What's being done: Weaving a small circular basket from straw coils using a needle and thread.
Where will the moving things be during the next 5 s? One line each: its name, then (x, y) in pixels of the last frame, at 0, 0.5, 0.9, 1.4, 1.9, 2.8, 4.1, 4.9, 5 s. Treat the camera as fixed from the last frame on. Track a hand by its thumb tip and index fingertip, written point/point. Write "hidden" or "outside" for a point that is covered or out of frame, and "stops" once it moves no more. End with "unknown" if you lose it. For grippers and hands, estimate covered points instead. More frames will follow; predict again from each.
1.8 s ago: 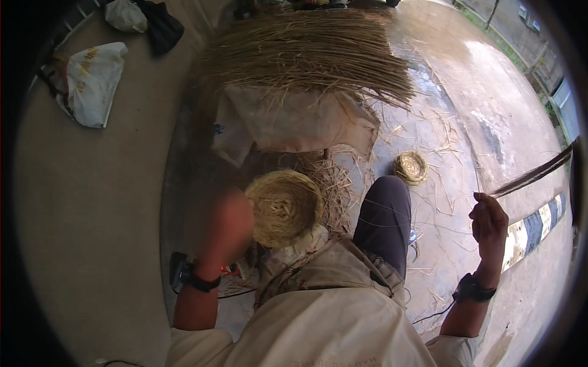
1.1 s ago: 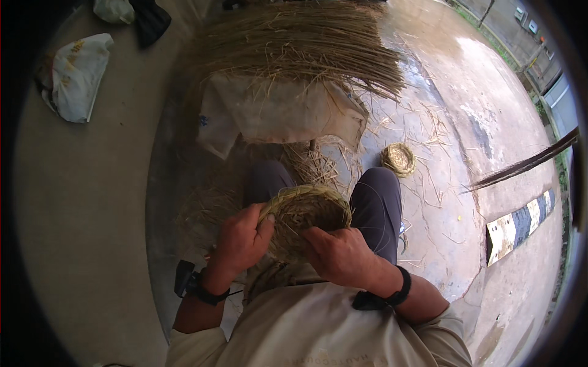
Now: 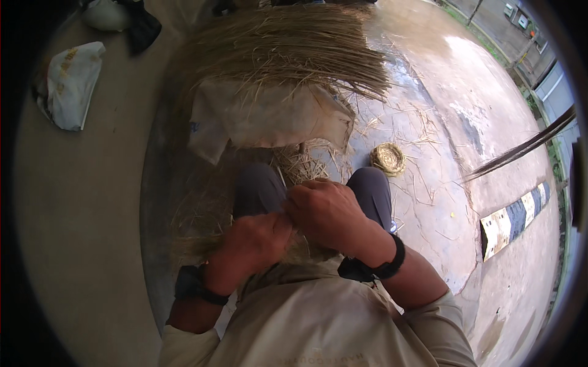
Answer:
unfinished coiled straw basket: (301, 248) (281, 223) (147, 212) (157, 243) (156, 244) (278, 248) (281, 246) stops
metal needle with thread: hidden hidden (516, 171) (507, 182) (511, 185) (307, 203) (307, 232) (302, 236) (299, 236)
left hand: (284, 231)/(284, 219) (243, 217)/(244, 202) (128, 209)/(124, 207) (139, 230)/(139, 228) (146, 228)/(145, 227) (270, 232)/(256, 226) (269, 236)/(261, 226) stops
right hand: (295, 208)/(293, 202) (382, 143)/(363, 124) (517, 181)/(513, 169) (511, 182)/(509, 180) (515, 184)/(512, 183) (315, 217)/(315, 215) (321, 241)/(311, 226) (320, 243)/(306, 228) (318, 243)/(304, 227)

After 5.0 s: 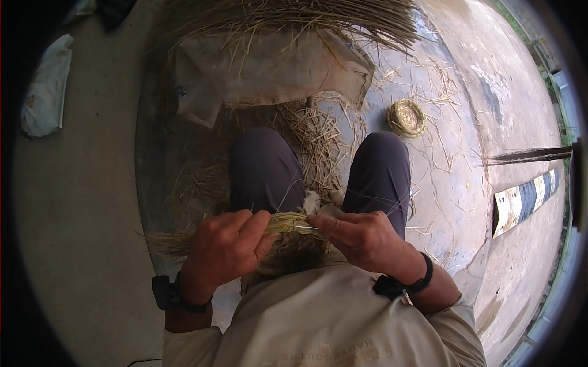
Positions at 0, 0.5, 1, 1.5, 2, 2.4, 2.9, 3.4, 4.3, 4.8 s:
metal needle with thread: (308, 228) (306, 229) (297, 239) (304, 223) (300, 224) (294, 228) (299, 215) (293, 207) (317, 218) (299, 205)
right hand: (331, 234)/(314, 218) (329, 235)/(311, 217) (327, 239)/(309, 224) (330, 234)/(313, 216) (330, 235)/(306, 216) (325, 236)/(304, 221) (329, 231)/(312, 214) (315, 223)/(313, 213) (336, 232)/(334, 225) (327, 221)/(321, 213)

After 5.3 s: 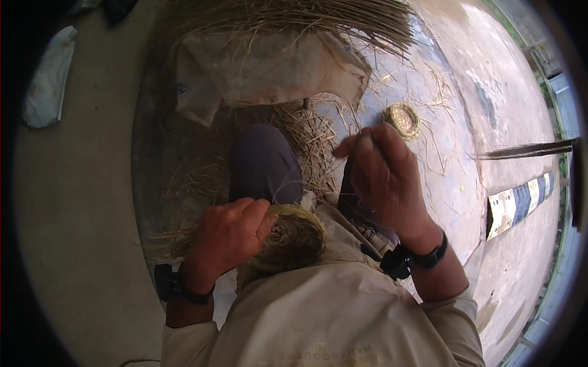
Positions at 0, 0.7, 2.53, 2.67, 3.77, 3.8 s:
unfinished coiled straw basket: (288, 239) (287, 237) (292, 239) (291, 238) (304, 232) (304, 232)
metal needle with thread: (356, 131) (401, 100) (309, 101) (321, 111) (330, 231) (329, 231)
left hand: (274, 218)/(260, 216) (273, 216)/(269, 199) (276, 223)/(271, 208) (277, 220)/(269, 208) (294, 212)/(272, 212) (293, 212)/(272, 212)
right hand: (358, 146)/(353, 148) (404, 110)/(399, 121) (320, 126)/(311, 144) (330, 126)/(333, 133) (347, 243)/(340, 231) (346, 243)/(339, 231)

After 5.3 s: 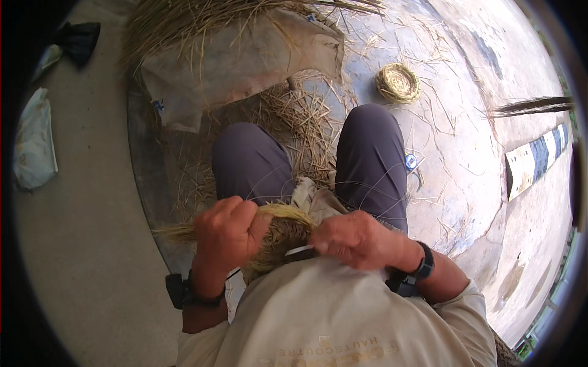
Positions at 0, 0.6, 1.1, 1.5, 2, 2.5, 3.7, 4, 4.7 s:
unfinished coiled straw basket: (280, 237) (281, 239) (281, 244) (282, 240) (282, 238) (281, 240) (280, 238) (275, 240) (216, 228)
metal needle with thread: (300, 250) (320, 198) (269, 211) (270, 188) (308, 175) (303, 204) (286, 177) (294, 183) (491, 40)
left hand: (269, 215)/(248, 224) (267, 218)/(249, 218) (273, 225)/(246, 229) (276, 222)/(248, 228) (272, 219)/(250, 221) (265, 220)/(248, 222) (262, 212)/(255, 209) (260, 215)/(254, 197) (189, 206)/(181, 191)
right hand: (322, 245)/(316, 241) (337, 214)/(329, 203) (288, 214)/(280, 209) (302, 189)/(295, 183) (325, 176)/(319, 167) (304, 194)/(296, 188) (311, 192)/(294, 171) (305, 188)/(301, 186) (509, 62)/(496, 46)

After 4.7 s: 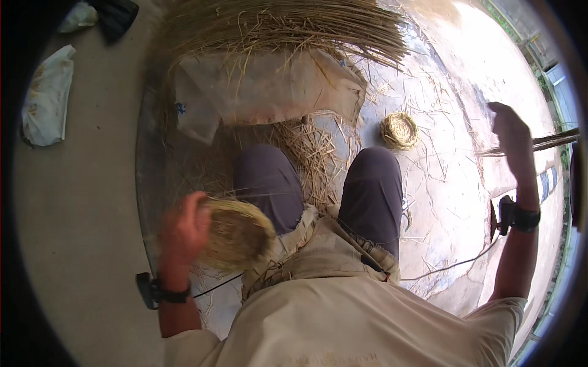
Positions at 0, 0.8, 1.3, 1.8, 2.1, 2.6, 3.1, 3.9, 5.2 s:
unfinished coiled straw basket: (231, 235) (177, 234) (164, 230) (152, 221) (146, 221) (148, 209) (147, 211) (310, 250) (315, 250)
metal needle with thread: (487, 101) (492, 142) (497, 138) (520, 153) (533, 163) (542, 190) (512, 190) (331, 189) (367, 153)
left hand: (209, 210)/(203, 193) (167, 225)/(160, 220) (159, 215)/(151, 216) (148, 214)/(143, 213) (144, 206)/(138, 207) (143, 195)/(137, 193) (136, 192)/(133, 192) (298, 228)/(310, 202) (294, 229)/(295, 214)
right hand: (499, 118)/(490, 106) (490, 145)/(493, 148) (500, 134)/(496, 122) (519, 143)/(515, 138) (537, 163)/(533, 156) (549, 186)/(547, 186) (542, 191)/(543, 181) (339, 206)/(332, 199) (366, 168)/(347, 180)

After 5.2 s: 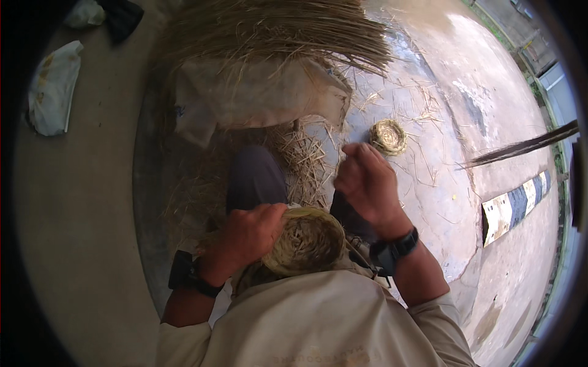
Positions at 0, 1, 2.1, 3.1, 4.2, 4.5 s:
unfinished coiled straw basket: (301, 242) (280, 208) (297, 213) (309, 234) (144, 213) (265, 236)
metal needle with thread: (347, 147) (345, 175) (275, 207) (284, 132) hidden hidden
left hand: (281, 222)/(282, 208) (252, 196)/(246, 187) (264, 209)/(256, 195) (282, 223)/(281, 217) (120, 208)/(118, 205) (234, 212)/(228, 211)
right hand: (346, 161)/(329, 171) (355, 202)/(349, 182) (280, 226)/(280, 221) (285, 158)/(285, 153) (524, 186)/(521, 186) (417, 180)/(406, 159)

